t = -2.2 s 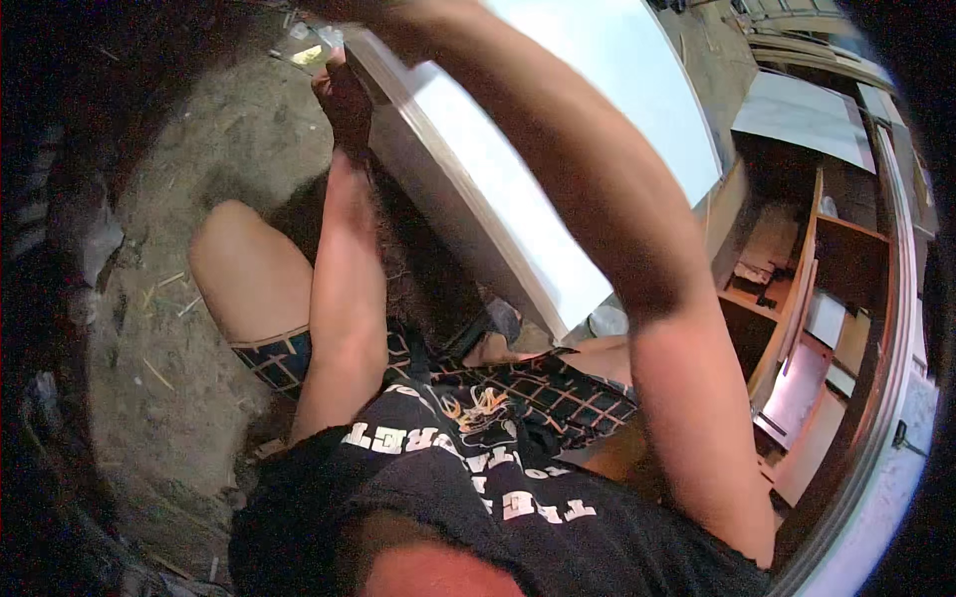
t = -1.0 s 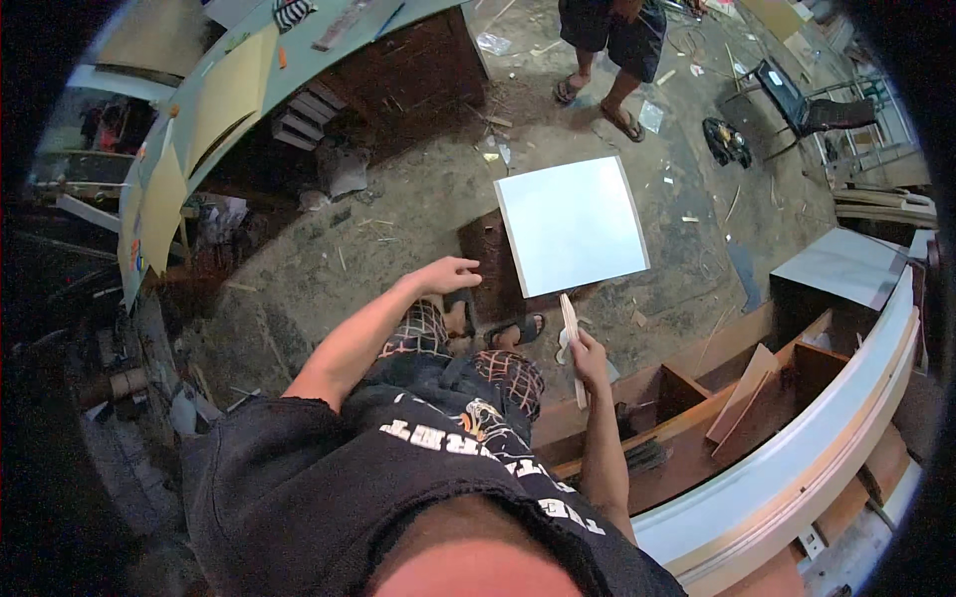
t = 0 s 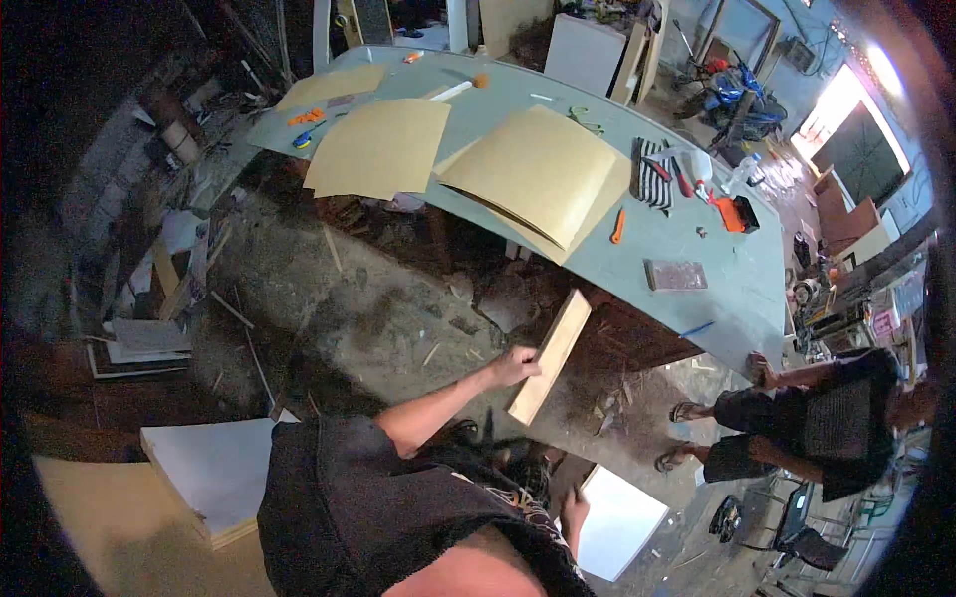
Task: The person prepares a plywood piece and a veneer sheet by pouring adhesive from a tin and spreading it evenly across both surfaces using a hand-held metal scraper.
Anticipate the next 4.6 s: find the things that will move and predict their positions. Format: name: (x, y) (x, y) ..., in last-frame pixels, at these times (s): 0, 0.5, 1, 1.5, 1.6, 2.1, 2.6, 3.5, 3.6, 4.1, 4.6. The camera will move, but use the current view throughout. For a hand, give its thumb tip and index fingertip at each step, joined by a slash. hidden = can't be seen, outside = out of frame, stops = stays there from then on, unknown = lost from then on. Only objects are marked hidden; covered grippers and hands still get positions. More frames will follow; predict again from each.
narrow plywood strip: (550, 357) (622, 242) (611, 233) (611, 233) (611, 233) (611, 233) (612, 224) (621, 209) stops
curled tan veneer sheet: (530, 173) (530, 173) (542, 172) (525, 161) (548, 156) (535, 154) (532, 133) (553, 125) stops
tan veneer sheet with dark grey back: (597, 201) (597, 201) (597, 201) (597, 201) (597, 201) (597, 201) (597, 201) (597, 201) (582, 179) (581, 172) (613, 151)
blue pen: (695, 328) (695, 328) (695, 328) (695, 328) (695, 328) (695, 328) (695, 328) (695, 328) (695, 328) (688, 283) (689, 282)
left hand: (541, 371)/(539, 369) (627, 239)/(627, 238) (525, 193)/(516, 199) (484, 158)/(473, 161) (503, 149)/(489, 151) (493, 155)/(487, 158) (487, 117)/(473, 116) (519, 213)/(549, 195) (525, 216)/(554, 195) (578, 240)/(586, 211) (581, 167)/(576, 165)
right hand: (569, 489)/(572, 486) (637, 429)/(631, 440) (660, 393)/(657, 400) (593, 364)/(603, 369) (609, 355)/(615, 360) (590, 390)/(586, 396) (617, 226)/(638, 219) (693, 267)/(711, 274) (707, 281)/(724, 290) (678, 264)/(694, 261) (687, 255)/(708, 254)

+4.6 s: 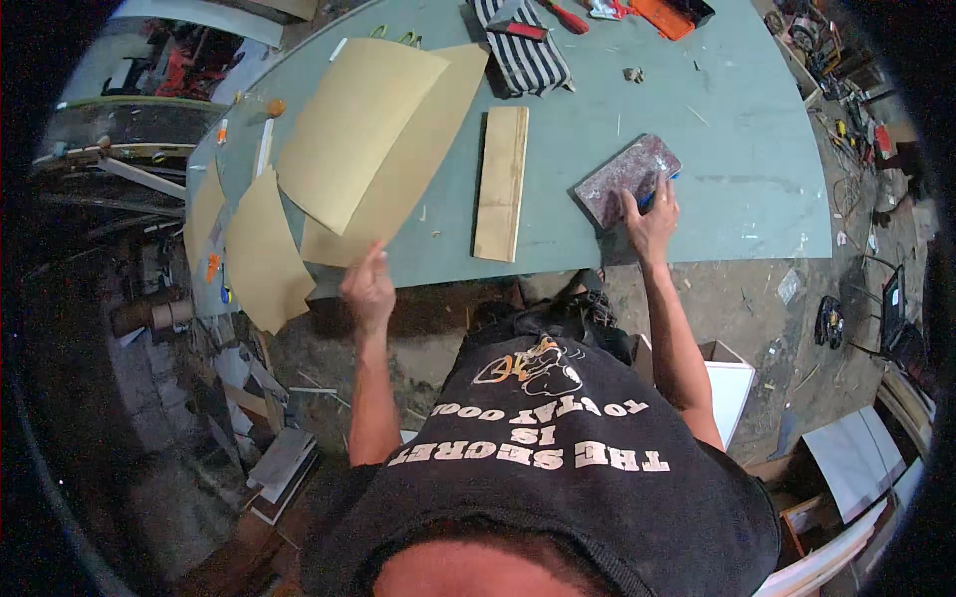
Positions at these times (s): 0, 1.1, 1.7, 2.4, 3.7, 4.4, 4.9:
tan veneer sheet with dark grey back: (411, 157) (350, 34) (686, 136) (764, 208) (766, 466) (727, 385) (717, 398)
blue pen: (657, 190) (444, 194) (465, 183) (489, 171) stops
reddish sanding block: (627, 179) (427, 186) (444, 172) (463, 156) stops
left hand: (382, 252)/(379, 243) (67, 259)/(79, 236) (489, 30)/(484, 40) (700, 187)/(692, 151) (792, 421)/(789, 422) (676, 368)/(667, 369) (689, 354)/(690, 342)
right hand: (628, 193)/(662, 170) (447, 187)/(455, 158) (761, 247)/(753, 241) (780, 276)/(769, 290) (703, 502)/(712, 487) (694, 427)/(692, 432) (681, 440)/(680, 444)

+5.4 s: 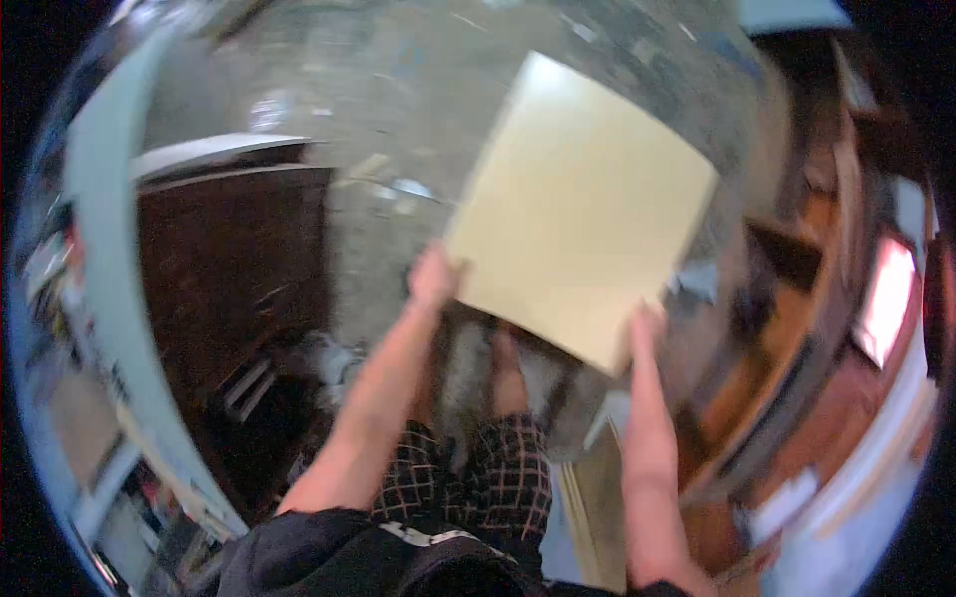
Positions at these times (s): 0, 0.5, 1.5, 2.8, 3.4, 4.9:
tan veneer sheet with dark grey back: (580, 209) (627, 305) (195, 222) (189, 215) stops
left hand: (467, 266)/(443, 255) (424, 579)/(433, 487) (139, 390)/(151, 387) (138, 418)/(132, 426) unknown
right hand: (637, 304)/(651, 305) (757, 450)/(721, 403) (179, 369)/(151, 319) (83, 237)/(75, 215) unknown

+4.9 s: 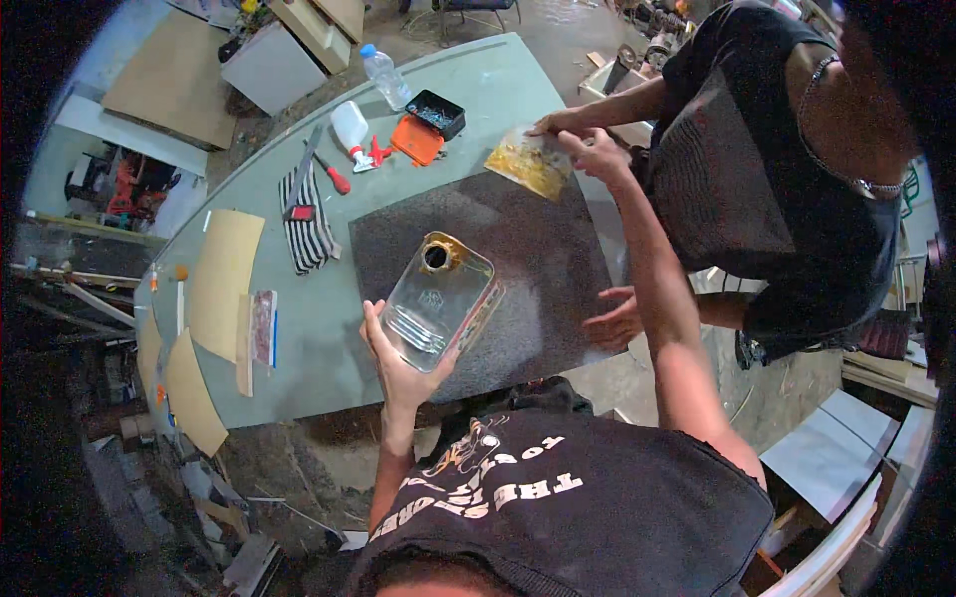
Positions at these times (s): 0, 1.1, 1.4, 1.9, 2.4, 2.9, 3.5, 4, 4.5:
red adhesive tin: (441, 303) (431, 348) (434, 362) (489, 356) (440, 372) (451, 371) (471, 364) (439, 373) (474, 351)
glue-stained flat scraper: (530, 161) (517, 311) (482, 303) (475, 302) (486, 330) (481, 332) (457, 361) (444, 454) (513, 341)
left hand: (452, 348)/(365, 303) (432, 350)/(439, 332) (436, 355)/(441, 351) (449, 334)/(460, 329) (445, 336)/(451, 329) (449, 340)/(454, 333) (457, 335)/(467, 328) (445, 344)/(454, 333) (453, 336)/(458, 332)
right hand: (564, 136)/(582, 132) (505, 343)/(510, 324) (464, 351)/(499, 306) (490, 358)/(497, 323) (471, 346)/(492, 329) (469, 372)/(475, 349) (461, 408)/(463, 380) (438, 477)/(454, 462) (524, 358)/(524, 339)

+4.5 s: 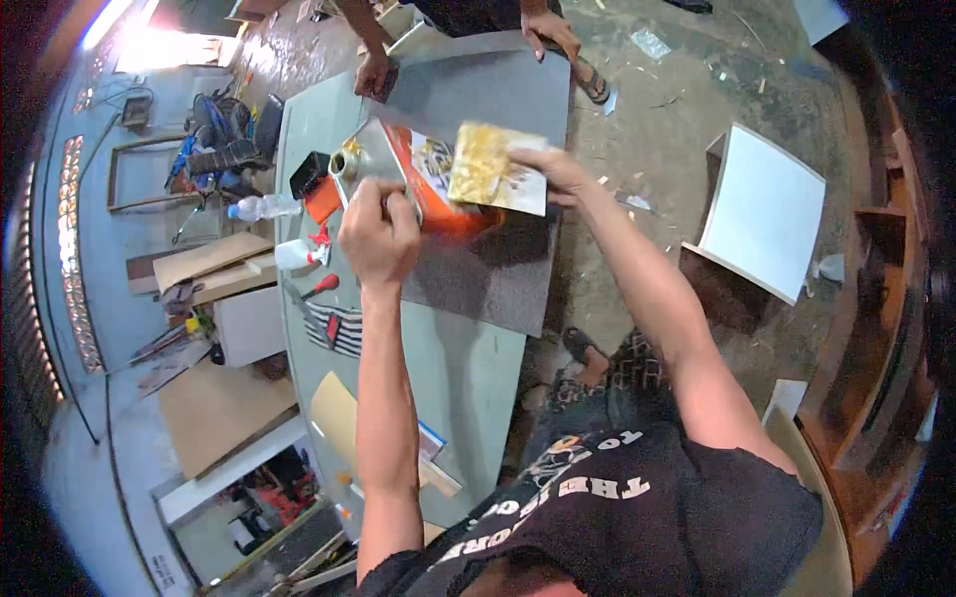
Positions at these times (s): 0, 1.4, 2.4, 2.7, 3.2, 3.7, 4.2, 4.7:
red adhesive tin: (415, 182) (429, 187) (407, 200) stops
glue-stained flat scraper: (497, 169) (616, 288) (639, 406) (779, 356) (668, 434) (670, 406) (744, 322) (630, 377)
left hand: (393, 199)/(395, 194) (386, 201)/(386, 191) (590, 447)/(597, 436) (498, 422)/(510, 414) (598, 472)/(589, 463) (552, 432)/(573, 398) (512, 421)/(520, 393) (604, 443)/(602, 437)
right hand: (508, 157)/(495, 154) (618, 266)/(604, 258) (645, 373)/(640, 340) (813, 298)/(804, 263) (673, 405)/(674, 382) (695, 375)/(697, 341) (775, 287)/(760, 252) (657, 340)/(646, 304)

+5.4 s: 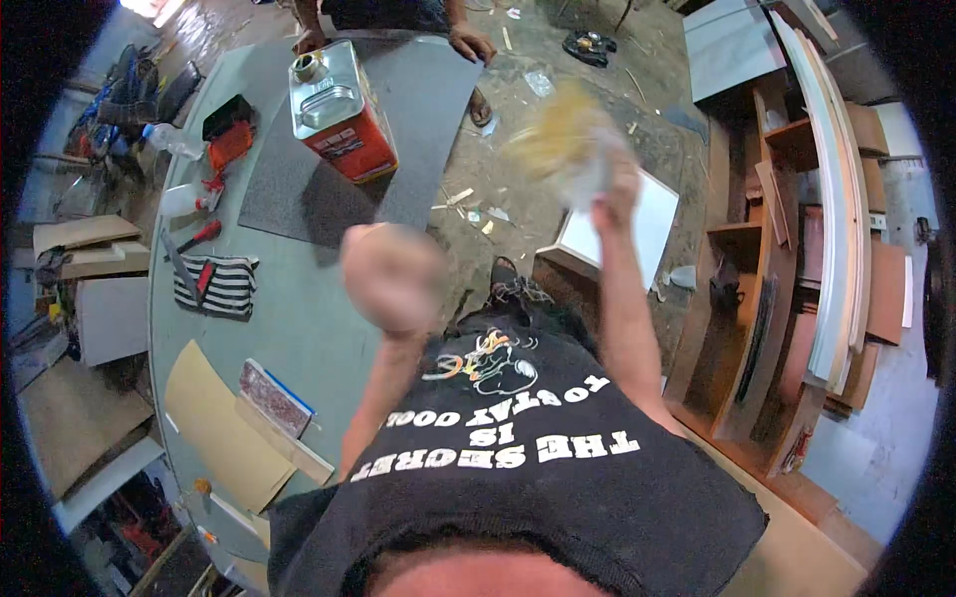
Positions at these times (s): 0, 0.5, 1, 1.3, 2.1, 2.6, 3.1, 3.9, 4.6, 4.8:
glue-stained flat scraper: (571, 145) (561, 180) (648, 146) (682, 185) (602, 230) (550, 249) (497, 259) (543, 259) (557, 237) (556, 247)
left hand: (372, 239)/(393, 255) (507, 235)/(512, 218) (500, 296)/(489, 316) (492, 231)/(496, 286) (576, 222)/(574, 201) (516, 222)/(530, 238) (421, 224)/(449, 230) (464, 239)/(449, 252) (491, 174)/(492, 214) (428, 172)/(434, 216)
right hand: (607, 164)/(596, 151) (604, 164)/(586, 153) (673, 156)/(662, 143) (669, 164)/(648, 158) (628, 164)/(601, 167) (562, 181)/(537, 190) (530, 204)/(506, 206) (556, 179)/(556, 202) (510, 215)/(508, 249) (485, 217)/(475, 243)

